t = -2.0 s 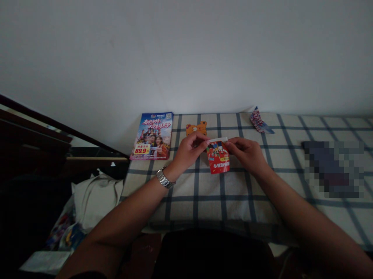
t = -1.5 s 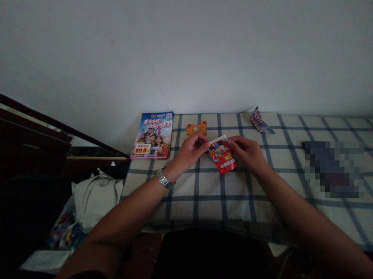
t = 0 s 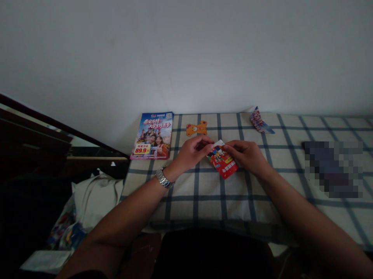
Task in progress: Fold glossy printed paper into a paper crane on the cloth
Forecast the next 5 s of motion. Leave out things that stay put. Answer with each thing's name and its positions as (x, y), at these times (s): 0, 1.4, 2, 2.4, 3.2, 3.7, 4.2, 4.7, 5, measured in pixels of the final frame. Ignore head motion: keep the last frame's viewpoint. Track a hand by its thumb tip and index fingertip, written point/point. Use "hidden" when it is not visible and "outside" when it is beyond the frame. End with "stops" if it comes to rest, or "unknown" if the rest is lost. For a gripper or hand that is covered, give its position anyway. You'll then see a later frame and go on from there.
red and white glossy printed paper: (222, 160) (220, 170) (220, 169) (220, 166) (218, 162) (217, 159) (215, 157) stops
left hand: (215, 148)/(213, 146) (216, 150)/(213, 153) (217, 150)/(214, 153) (217, 149)/(215, 151) (214, 146)/(213, 150) (212, 144)/(210, 148) (211, 143)/(209, 147) stops
right hand: (223, 147)/(221, 151) (218, 155)/(217, 162) (219, 154)/(216, 160) (220, 153)/(219, 160) (222, 153)/(221, 161) stops

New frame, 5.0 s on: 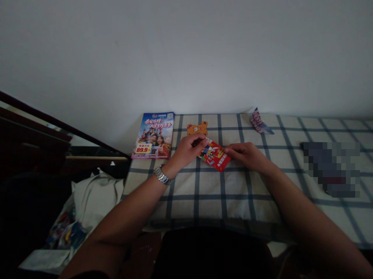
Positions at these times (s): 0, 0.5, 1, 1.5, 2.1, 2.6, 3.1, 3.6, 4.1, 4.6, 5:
red and white glossy printed paper: (214, 155) (214, 154) (214, 155) (213, 156) (217, 159) (219, 163) (219, 165) (217, 164) (218, 161) (218, 163) (219, 165)
left hand: (210, 141)/(209, 145) (208, 140)/(206, 144) (207, 139)/(206, 145) (209, 142)/(206, 147) (214, 147)/(211, 151) (217, 152)/(216, 155) (217, 155)/(217, 157) (215, 152)/(214, 155) (215, 147)/(212, 152) (217, 149)/(213, 154) (217, 154)/(216, 156)

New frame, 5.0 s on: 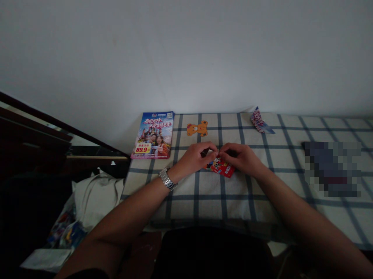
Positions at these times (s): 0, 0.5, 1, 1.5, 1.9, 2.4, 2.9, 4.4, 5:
red and white glossy printed paper: (219, 165) (217, 164) (214, 161) (212, 157) (212, 154) (212, 152) (215, 150) (213, 143) (214, 143)
left hand: (218, 154)/(216, 156) (215, 151)/(214, 155) (214, 148)/(211, 152) (211, 145)/(208, 147) (208, 142)/(206, 144) (207, 142)/(206, 144) (206, 144)/(210, 136) (212, 159)/(216, 144) (214, 157)/(217, 148)
right hand: (220, 154)/(220, 158) (221, 154)/(221, 157) (223, 153)/(222, 156) (226, 151)/(225, 155) (228, 149)/(228, 153) (228, 146)/(228, 151) (230, 144)/(230, 147) (223, 153)/(218, 145) (223, 154)/(217, 148)

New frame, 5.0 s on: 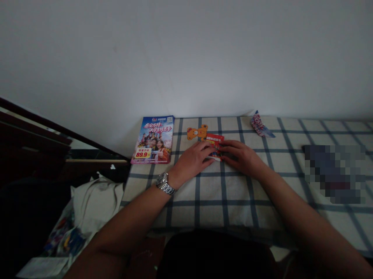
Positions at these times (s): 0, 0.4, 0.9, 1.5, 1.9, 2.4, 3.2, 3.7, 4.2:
left hand: (215, 161)/(217, 152) (214, 156)/(216, 151) (208, 153)/(219, 147) (202, 147)/(206, 144) (200, 150)/(210, 148) (211, 159)/(213, 148) (212, 158)/(214, 149) (215, 167)/(218, 161) (217, 168)/(221, 163)
right hand: (224, 157)/(218, 152) (225, 157)/(227, 154) (223, 158)/(219, 156) (223, 160)/(221, 158) (223, 160)/(221, 158) (223, 160)/(221, 157) (225, 158)/(221, 155) (228, 152)/(227, 151) (225, 149)/(227, 148)

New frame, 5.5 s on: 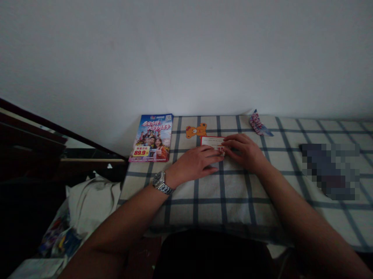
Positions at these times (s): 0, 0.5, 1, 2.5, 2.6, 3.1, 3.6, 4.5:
right hand: (225, 150)/(221, 147) (225, 157)/(218, 153) (225, 159)/(217, 156) stops

